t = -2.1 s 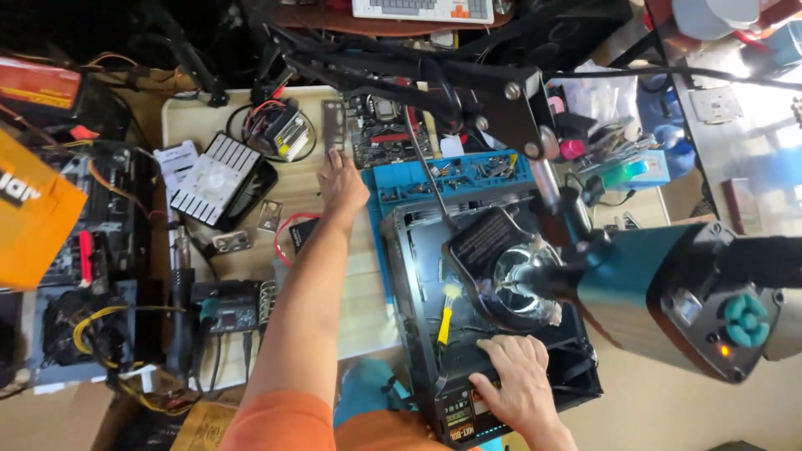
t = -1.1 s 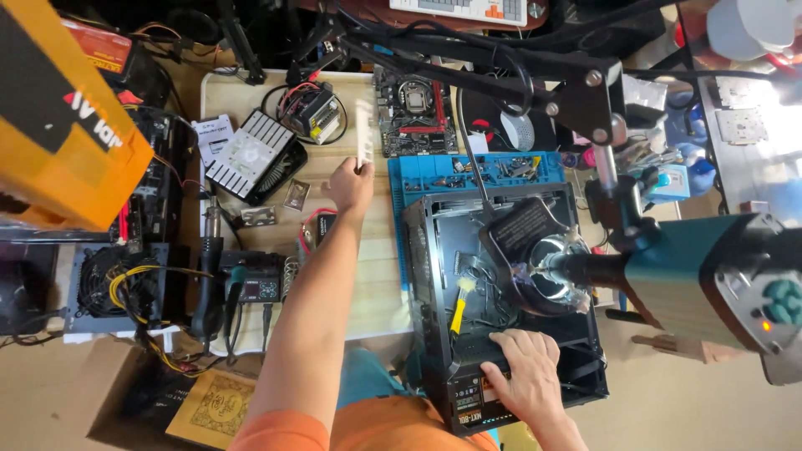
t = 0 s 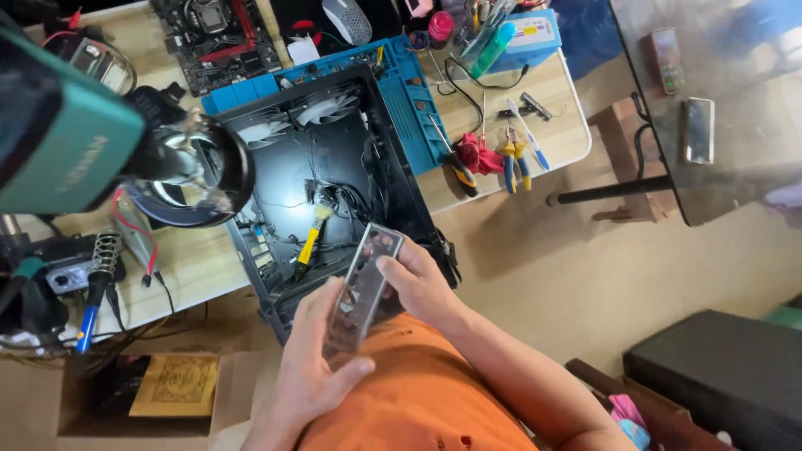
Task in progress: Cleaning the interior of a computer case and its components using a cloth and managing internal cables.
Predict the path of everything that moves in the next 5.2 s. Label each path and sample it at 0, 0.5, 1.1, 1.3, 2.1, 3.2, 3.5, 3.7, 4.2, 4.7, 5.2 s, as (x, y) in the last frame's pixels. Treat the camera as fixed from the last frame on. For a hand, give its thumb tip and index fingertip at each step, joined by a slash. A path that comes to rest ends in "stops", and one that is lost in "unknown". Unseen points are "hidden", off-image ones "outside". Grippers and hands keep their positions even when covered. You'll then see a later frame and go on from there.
metal I/O shield plate: (362, 288) (401, 306) (350, 274) (342, 266) (365, 235) (362, 263) (362, 258) (372, 267) (336, 243) (314, 240) (312, 229)
red cloth: (477, 154) (477, 154) (472, 154) (474, 153) (371, 252) (361, 212) (381, 154) (364, 168) (345, 240) (360, 218) (367, 249)
left hand: (363, 355)/(332, 279) (380, 293)/(415, 283) (333, 262)/(351, 237) (321, 251)/(343, 228) (348, 229)/(355, 205) (344, 252)/(354, 229) (343, 253)/(354, 229) (348, 258)/(358, 233) (321, 239)/(324, 213) (290, 235)/(298, 204) (292, 232)/(294, 199)
right hand: (378, 258)/(362, 256) (410, 287)/(408, 289) (478, 161)/(471, 142) (476, 155)/(479, 148) (372, 254)/(363, 242) (369, 227)/(361, 228) (384, 181)/(379, 174) (375, 159)/(374, 155) (352, 244)/(346, 240) (374, 240)/(370, 239) (372, 282)/(368, 280)

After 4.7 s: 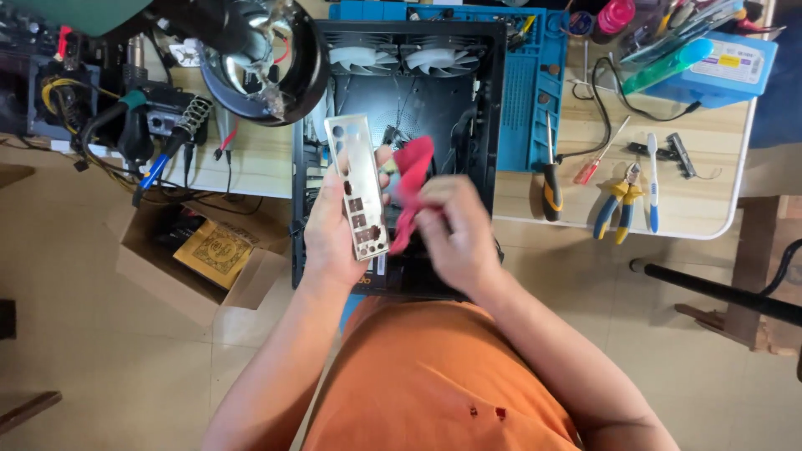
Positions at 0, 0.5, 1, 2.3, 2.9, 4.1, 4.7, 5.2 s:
metal I/O shield plate: (357, 187) (359, 175) (373, 212) (392, 230) (382, 240) (383, 247) (346, 199) (332, 202)
red cloth: (410, 185) (402, 221) (381, 249) (385, 231) (376, 244) (375, 239) (371, 281) (401, 269)
left hand: (335, 170)/(359, 144) (337, 168)/(356, 136) (342, 196)/(365, 155) (359, 200)/(407, 177) (340, 210)/(390, 181) (354, 206)/(398, 222) (302, 170)/(349, 139) (281, 174)/(323, 140)
right hand: (413, 214)/(410, 211) (391, 254)/(389, 250) (379, 253)/(382, 238) (395, 227)/(385, 223) (385, 244)/(379, 241) (378, 242)/(371, 234) (372, 281)/(367, 271) (395, 268)/(390, 253)

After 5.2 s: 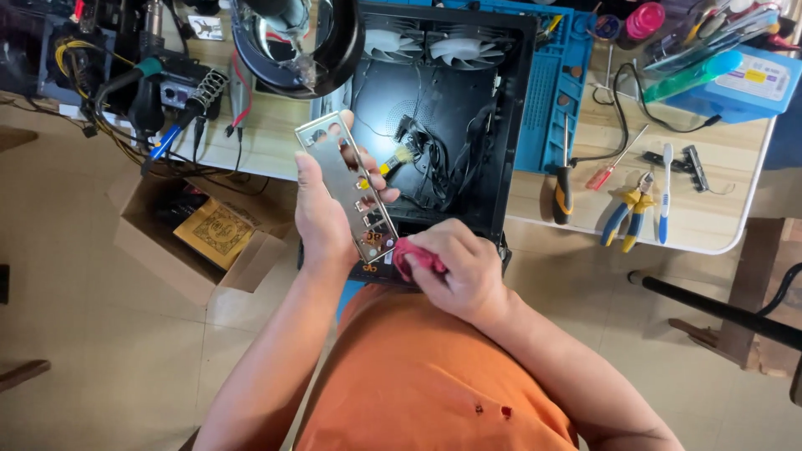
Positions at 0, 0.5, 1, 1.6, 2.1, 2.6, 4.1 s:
metal I/O shield plate: (347, 187) (361, 197) (370, 197) (402, 192) (416, 201) (418, 198) (402, 224)
red cloth: (415, 258) (419, 251) (584, 174) (551, 158) stops
left hand: (299, 153)/(343, 123) (317, 159)/(365, 132) (355, 172)/(367, 146) (386, 180)/(384, 162) (376, 200)/(378, 180) (370, 197)/(379, 181) (373, 210)/(367, 196)
right hand: (406, 258)/(403, 242) (416, 247)/(415, 236) (586, 172)/(599, 161) (445, 229)/(443, 209) (471, 206)/(476, 187) (478, 208)/(485, 180) (422, 224)/(418, 231)

